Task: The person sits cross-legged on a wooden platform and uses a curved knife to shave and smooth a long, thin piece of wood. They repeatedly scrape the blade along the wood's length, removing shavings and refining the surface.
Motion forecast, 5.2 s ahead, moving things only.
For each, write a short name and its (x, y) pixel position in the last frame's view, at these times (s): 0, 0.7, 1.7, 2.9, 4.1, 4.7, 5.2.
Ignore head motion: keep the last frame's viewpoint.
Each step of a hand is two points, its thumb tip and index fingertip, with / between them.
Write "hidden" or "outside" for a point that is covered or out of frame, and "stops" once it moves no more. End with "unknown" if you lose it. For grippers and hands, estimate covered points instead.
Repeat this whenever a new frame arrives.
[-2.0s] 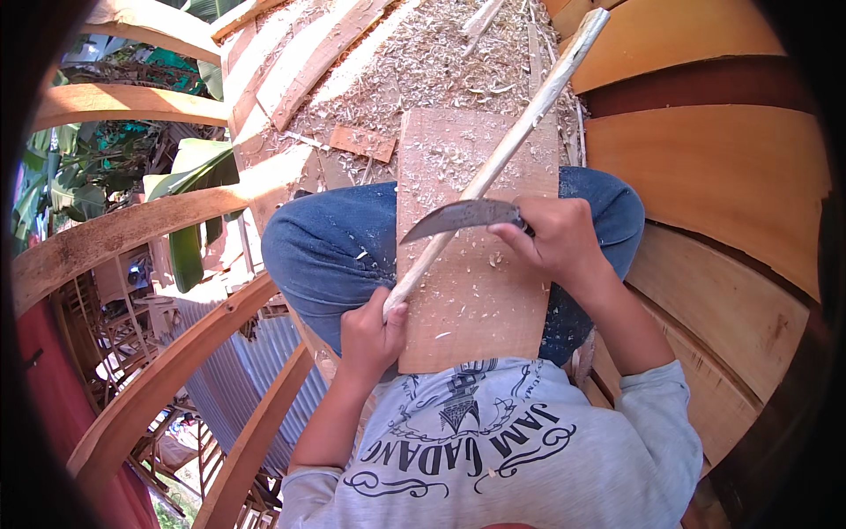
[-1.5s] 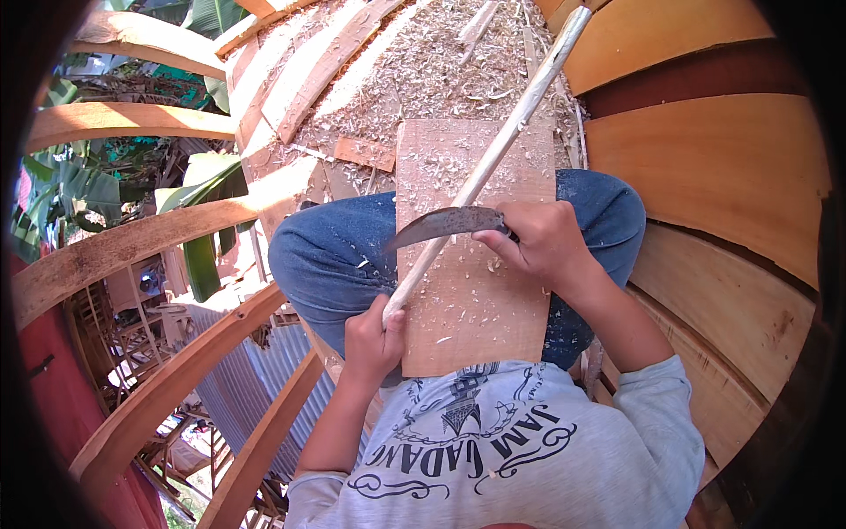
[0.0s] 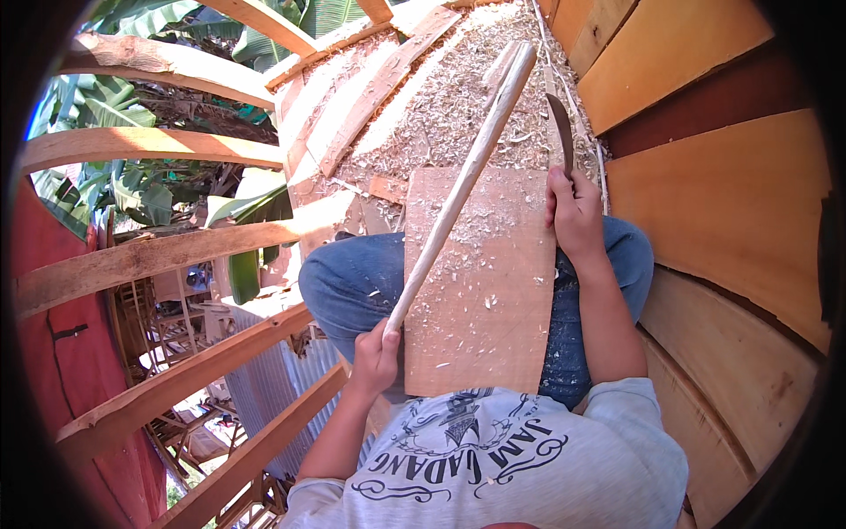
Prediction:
long thin wooden stick: (456, 201) (520, 247) (543, 260) (529, 271) (528, 271) (517, 259) (511, 274)
curved knife: (566, 143) (576, 230) (552, 300) (558, 271) (517, 313) (561, 273) (530, 320)
left hand: (394, 329)/(398, 334) (453, 412)/(460, 349) (481, 370)/(477, 355) (475, 369)/(472, 369) (472, 367)/(479, 366) (471, 370)/(463, 368) (476, 380)/(475, 344)
right hand: (551, 169)/(547, 194) (517, 267)/(503, 240) (532, 325)/(593, 311) (527, 304)/(564, 292) (520, 318)/(545, 300) (547, 290)/(591, 291) (512, 341)/(568, 329)

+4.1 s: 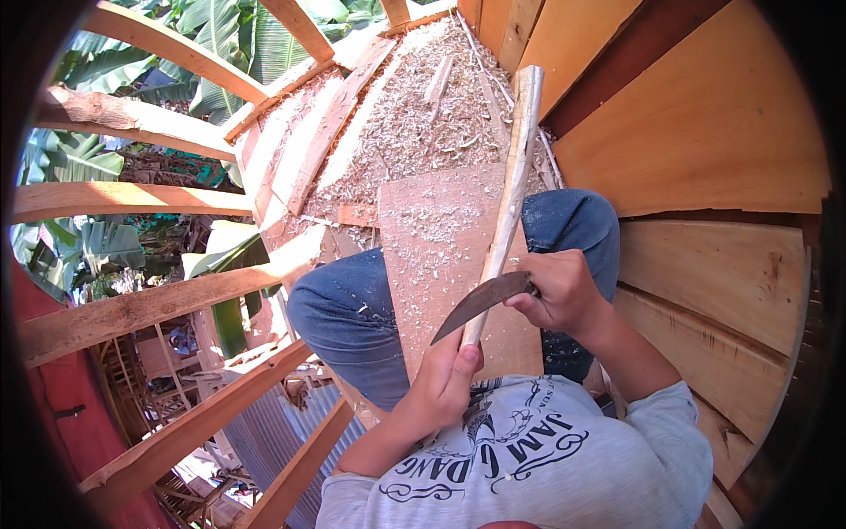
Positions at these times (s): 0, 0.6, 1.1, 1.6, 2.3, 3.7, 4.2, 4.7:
long thin wooden stick: (500, 245) (487, 239) (485, 251) (486, 250) (503, 250) (480, 242) (475, 252) (484, 250)
curved knife: (500, 287) (531, 240) (513, 290) (529, 251) (530, 271) (512, 251) (539, 237) (561, 220)
left hand: (471, 344)/(478, 348) (471, 351)/(463, 355) (478, 358)/(468, 327) (474, 356)/(468, 352) (478, 368)/(470, 362) (456, 361)/(457, 362) (458, 365)/(457, 365) (468, 373)/(463, 367)
right hand: (504, 289)/(523, 270) (521, 257)/(563, 251) (502, 311)/(552, 291) (516, 276)/(561, 272) (517, 298)/(541, 286) (559, 303)/(544, 277) (564, 303)/(562, 274) (582, 280)/(563, 270)

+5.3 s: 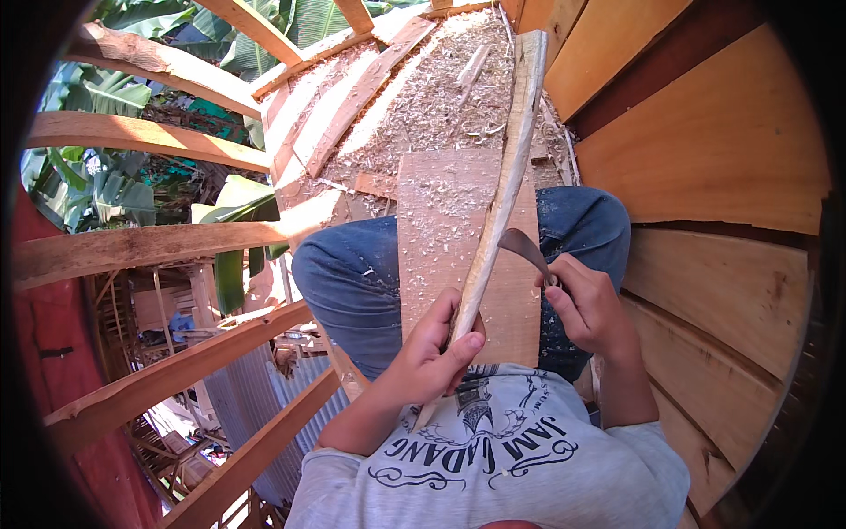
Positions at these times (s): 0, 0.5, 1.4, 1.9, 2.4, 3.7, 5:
long thin wooden stick: (494, 225) (491, 224) (513, 237) (488, 231) (555, 254) (512, 230) (503, 230)
curved knife: (531, 253) (520, 258) (563, 214) (511, 257) (626, 156) (542, 236) (545, 204)
left hand: (483, 336)/(478, 320) (480, 336)/(468, 317) (489, 341)/(477, 324) (475, 333)/(474, 331) (496, 363)/(490, 357) (491, 339)/(476, 318) (479, 330)/(474, 327)
right hand: (553, 291)/(554, 282) (517, 281)/(546, 279) (549, 231)/(595, 233) (495, 279)/(551, 262) (615, 164)/(622, 199) (523, 256)/(577, 244) (531, 229)/(561, 228)

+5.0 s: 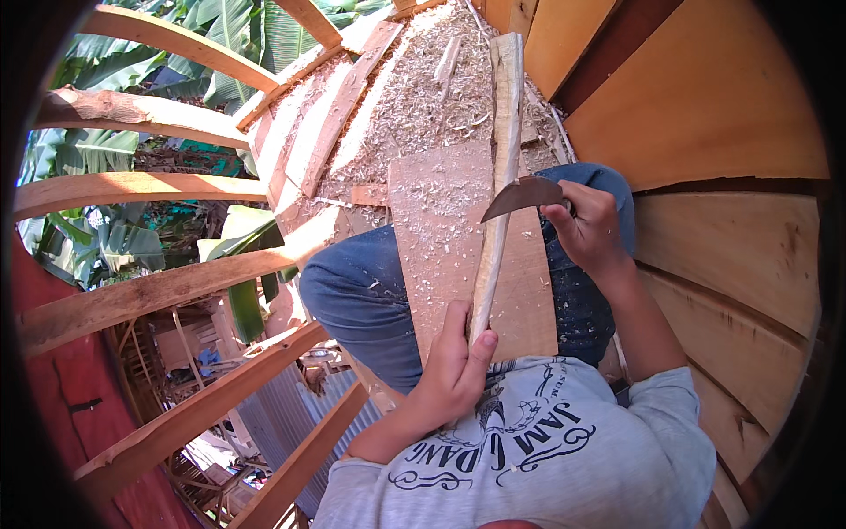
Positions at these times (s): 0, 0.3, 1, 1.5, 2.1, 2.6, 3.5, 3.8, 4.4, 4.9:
long thin wooden stick: (498, 225) (517, 229) (506, 224) (519, 223) (516, 229) (500, 234) (510, 236) (505, 238) (489, 232) (502, 236)
curved knife: (538, 192) (581, 146) (520, 240) (503, 294) (548, 217) (528, 245) (552, 249) (503, 296) (544, 225) (518, 267)
left hand: (489, 330)/(485, 327) (499, 343)/(492, 330) (489, 331)/(484, 325) (498, 332)/(492, 327) (485, 333)/(483, 334) (440, 333)/(448, 335) (455, 343)/(461, 341) (455, 343)/(459, 336) (434, 333)/(453, 347) (451, 337)/(461, 339)
right hand: (528, 219)/(559, 213) (563, 187)/(581, 196) (519, 270)/(544, 254) (516, 290)/(529, 270) (554, 241)/(567, 238) (542, 289)/(553, 274) (559, 275)/(568, 265) (532, 336)/(534, 324) (550, 282)/(560, 272) (545, 313)/(545, 309)

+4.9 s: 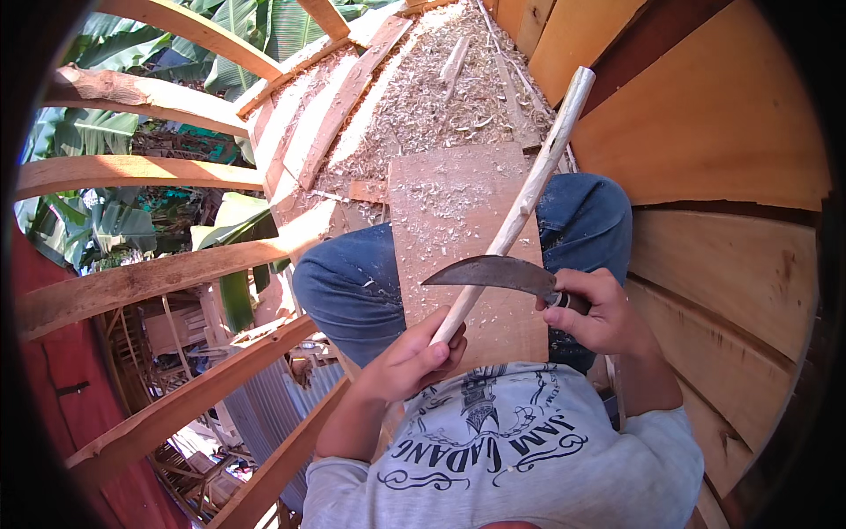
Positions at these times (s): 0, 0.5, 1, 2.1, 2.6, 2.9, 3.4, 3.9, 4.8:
curved knife: (516, 274) (514, 276) (548, 229) (532, 254) (581, 203) (527, 272) (518, 285) (531, 257) (563, 202)
left hand: (446, 342)/(454, 343) (452, 345)/(456, 342) (458, 345)/(462, 338) (468, 349)/(461, 338) (468, 347)/(463, 339) (470, 348)/(466, 341) (474, 350)/(473, 337) (474, 345)/(471, 329) (438, 330)/(453, 341)
right hand: (540, 322)/(540, 317) (541, 313)/(537, 306) (554, 301)/(551, 295) (558, 295)/(553, 280) (571, 285)/(562, 272) (555, 308)/(544, 298) (565, 290)/(552, 275) (570, 278)/(555, 269) (584, 252)/(594, 240)

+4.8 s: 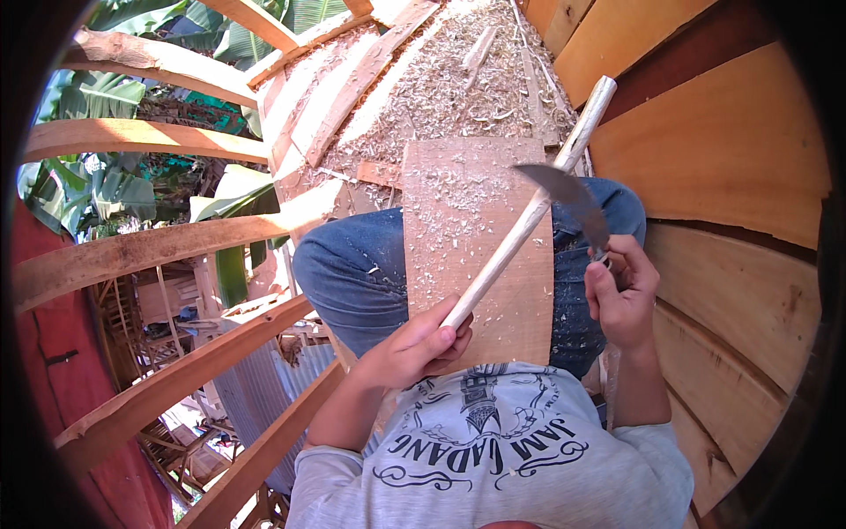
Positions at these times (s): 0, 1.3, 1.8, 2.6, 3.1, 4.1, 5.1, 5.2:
long thin wooden stick: (513, 242) (511, 195) (496, 195) (472, 198) (473, 210) (441, 223) (488, 216) (488, 217)
curved knife: (582, 205) (599, 176) (518, 211) (494, 254) (509, 245) (540, 206) (510, 240) (510, 241)
left hand: (447, 327)/(458, 338) (447, 294)/(439, 275) (449, 307)/(426, 289) (439, 337)/(416, 321) (453, 350)/(429, 332) (437, 340)/(431, 334) (463, 343)/(446, 331) (461, 342)/(445, 331)
right hand: (599, 259)/(609, 248) (602, 219)/(604, 214) (514, 233)/(552, 233) (488, 277)/(548, 259) (513, 246)/(575, 228) (543, 222)/(580, 231) (512, 261)/(566, 249) (515, 255)/(569, 245)

